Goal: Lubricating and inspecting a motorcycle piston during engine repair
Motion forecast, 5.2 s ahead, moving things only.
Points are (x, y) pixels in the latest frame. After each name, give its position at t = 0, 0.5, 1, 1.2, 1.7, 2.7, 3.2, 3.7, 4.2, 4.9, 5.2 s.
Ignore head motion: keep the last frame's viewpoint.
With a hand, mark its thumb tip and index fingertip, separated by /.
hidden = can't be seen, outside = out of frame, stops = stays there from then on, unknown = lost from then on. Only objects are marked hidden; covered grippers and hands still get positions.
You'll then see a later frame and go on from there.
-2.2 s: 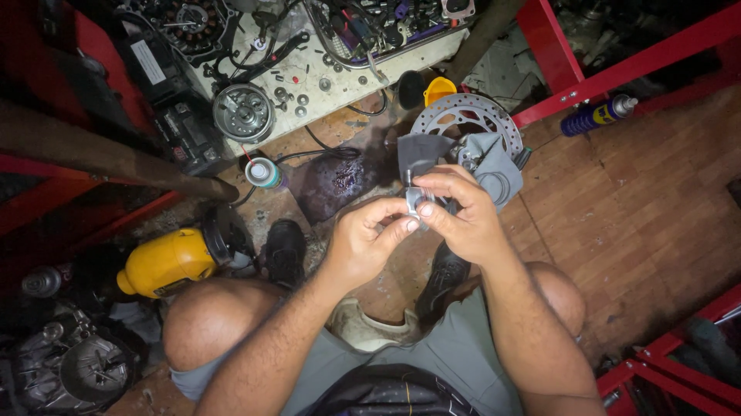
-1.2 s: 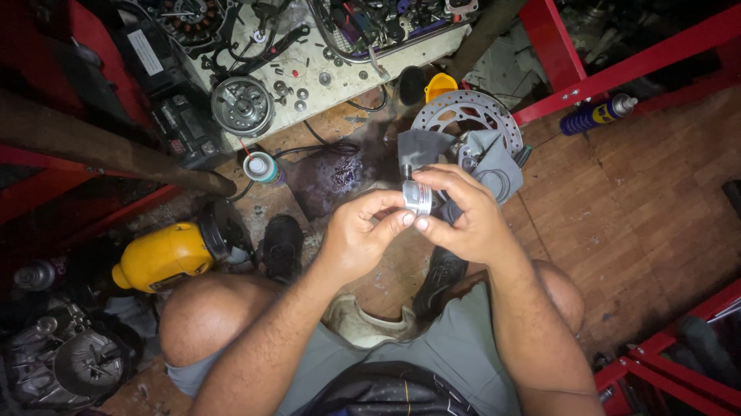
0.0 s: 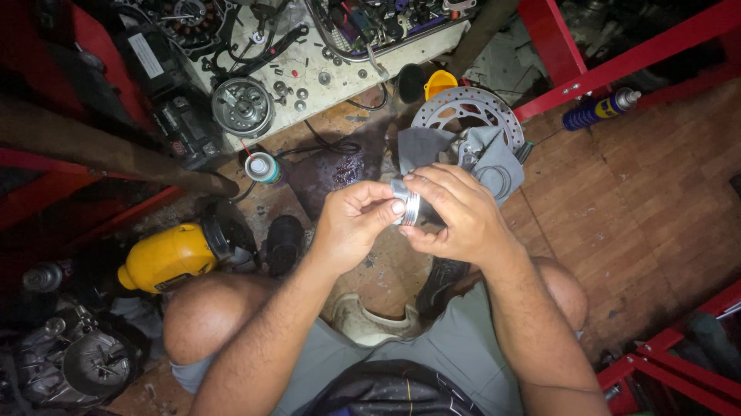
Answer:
silver motorcycle piston: (405, 205) (403, 207) (401, 208) (400, 208) (400, 206) (395, 180) (391, 180) (398, 177) (401, 177) (396, 178) (395, 179)
left hand: (403, 207)/(400, 195) (402, 204)/(398, 194) (400, 202)/(395, 192) (400, 202)/(395, 192) (394, 202)/(392, 191) (382, 198)/(374, 184) (384, 198)/(372, 186) (400, 205)/(379, 185) (398, 201)/(381, 183) (395, 198)/(377, 185) (396, 206)/(378, 190)
right hand: (401, 223)/(406, 181) (400, 224)/(398, 186) (399, 224)/(396, 190) (399, 224)/(396, 191) (404, 226)/(402, 192) (421, 200)/(419, 193) (419, 196)/(426, 201) (428, 198)/(432, 214) (433, 200)/(436, 213) (422, 196)/(434, 211) (428, 200)/(434, 214)

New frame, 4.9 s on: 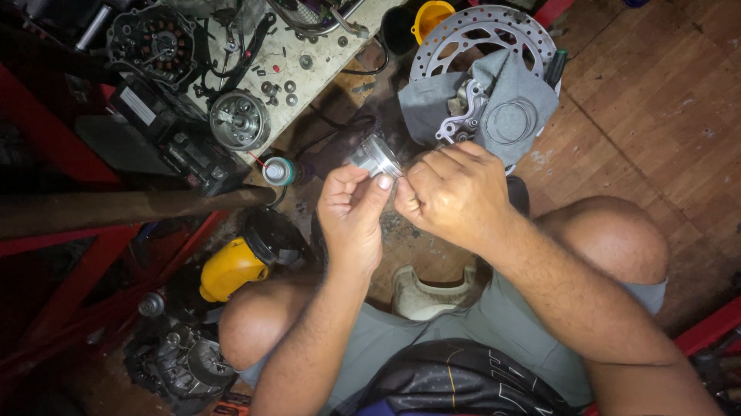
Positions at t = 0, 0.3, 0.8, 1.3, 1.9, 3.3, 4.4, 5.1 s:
silver motorcycle piston: (376, 158) (377, 160) (382, 160) (386, 165) (392, 183) (395, 182) (390, 177) (360, 177)
left hand: (388, 178)/(366, 169) (394, 184)/(371, 172) (390, 180)/(372, 169) (386, 177)/(373, 162) (383, 186)/(377, 170) (381, 190)/(378, 171) (375, 186)/(373, 168) (350, 187)/(345, 170)
right hand: (400, 175)/(423, 186) (409, 177)/(424, 190) (416, 178)/(429, 190) (403, 184)/(413, 183) (403, 205)/(382, 153) (405, 204)/(393, 154) (411, 215)/(399, 133) (546, 75)/(564, 48)

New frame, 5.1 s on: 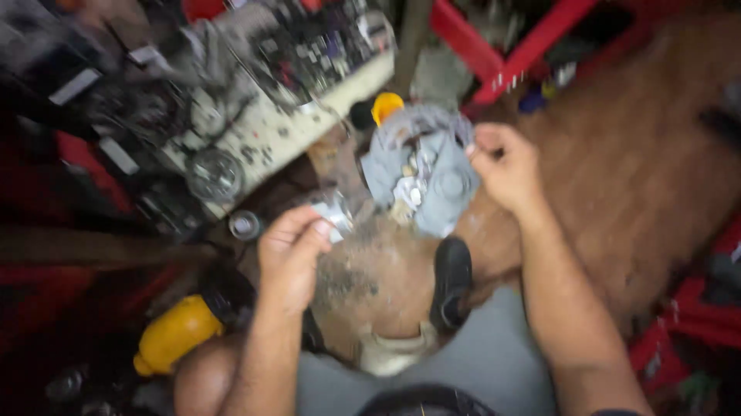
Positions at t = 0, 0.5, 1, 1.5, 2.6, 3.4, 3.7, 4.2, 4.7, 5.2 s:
silver motorcycle piston: (333, 217) (321, 201) (302, 200) (330, 191) stops
dark oil bottle with red label: hidden outside outside (412, 206) (402, 209) (397, 213) (402, 210) (403, 214) (403, 217) (411, 181)
left hand: (325, 225)/(321, 212) (318, 206)/(312, 197) (297, 208)/(292, 196) (335, 207)/(325, 198) (338, 209)/(330, 199) (340, 210)/(331, 199) (341, 211)/(331, 200) (343, 212)/(332, 200) (329, 205)/(324, 194) (329, 202)/(326, 189)
right hand: (469, 150)/(479, 132) outside outside (440, 202)/(461, 205) (428, 215)/(455, 216) (432, 213)/(449, 220) (433, 217)/(453, 217) (442, 217)/(451, 219) (423, 225)/(444, 217) (422, 211)/(432, 178)

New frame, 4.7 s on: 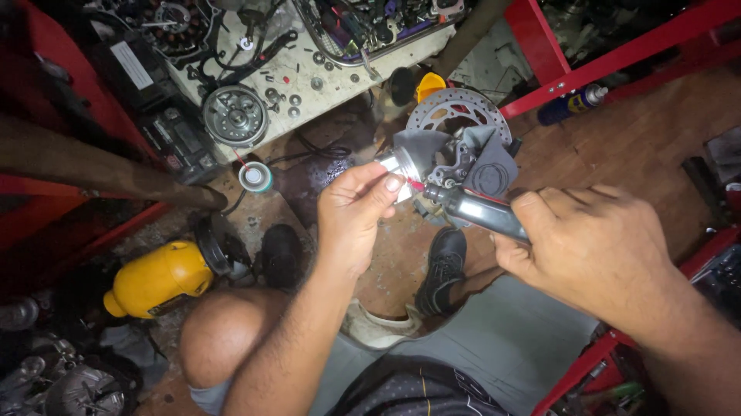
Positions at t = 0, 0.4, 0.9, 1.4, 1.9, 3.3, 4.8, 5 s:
silver motorcycle piston: (399, 172) (399, 169) (387, 155) (386, 161) (427, 200) (418, 203) (398, 195) (400, 194)
dark oil bottle with red label: (491, 214) (499, 177) hidden hidden hidden hidden hidden hidden
left hand: (396, 182)/(387, 168) (393, 178)/(388, 163) (385, 167)/(375, 152) (386, 169)/(377, 152) (425, 208)/(415, 192) (417, 209)/(408, 194) (394, 205)/(386, 188) (396, 205)/(388, 189)
right hand: (510, 226)/(540, 223) (505, 211)/(521, 178) unknown

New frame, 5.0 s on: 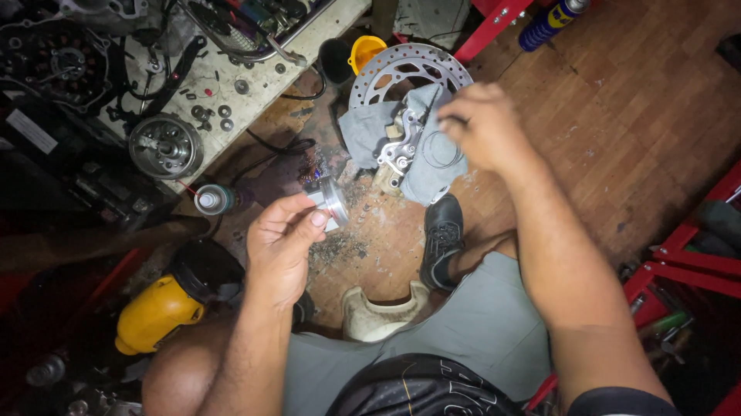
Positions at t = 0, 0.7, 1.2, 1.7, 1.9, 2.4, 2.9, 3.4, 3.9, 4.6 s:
thin metal piston ring: hidden (439, 152) (430, 151) (379, 189) (361, 202) (341, 214) (337, 214) (333, 213) (345, 204) (341, 195)
left hand: (325, 217)/(315, 200) (328, 217)/(319, 203) (334, 213)/(323, 195) (338, 222)/(328, 216) (336, 225)/(327, 222) (334, 231)/(331, 230) (336, 227)/(329, 224) (340, 228)/(330, 226) (341, 234)/(328, 221) (322, 223)/(311, 202)
right hand: (446, 126)/(442, 116) (428, 141)/(431, 140) (439, 137)/(433, 133) (393, 176)/(393, 168) (371, 211)/(369, 209) (356, 229)/(353, 230) (350, 229)/(348, 228) (349, 228)/(343, 228) (353, 225)/(372, 214) (359, 183)/(354, 167)

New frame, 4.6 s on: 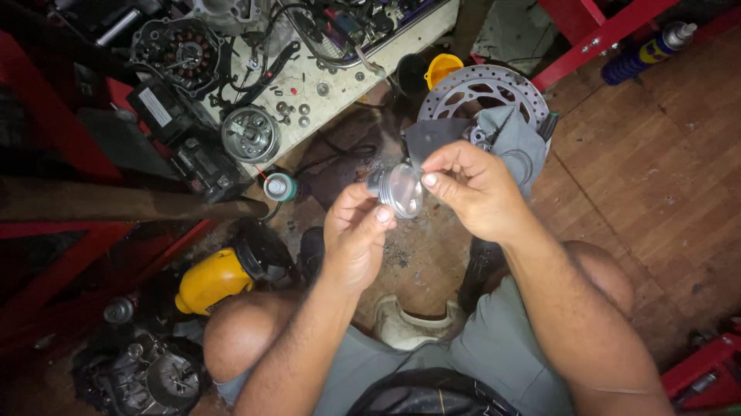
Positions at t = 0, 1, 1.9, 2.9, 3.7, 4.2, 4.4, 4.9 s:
silver motorcycle piston: (398, 191) (400, 188) (417, 202) (429, 224) (418, 219) (424, 224) (422, 221) (396, 208)
thin metal piston ring: (408, 190) (409, 185) (426, 200) (437, 222) hidden hidden hidden hidden
left hand: (387, 211)/(379, 191) (396, 210)/(385, 181) (422, 225)/(408, 208) (419, 246)/(423, 237) (418, 246)/(412, 224) (425, 254)/(412, 223) (427, 262)/(414, 218) (392, 234)/(382, 207)
right hand: (427, 181)/(424, 166) (423, 181)/(425, 167) (437, 200)/(418, 164) (440, 244)/(434, 193) (443, 271)/(430, 191) (433, 271)/(432, 200) (436, 271)/(433, 194) (512, 161)/(520, 140)

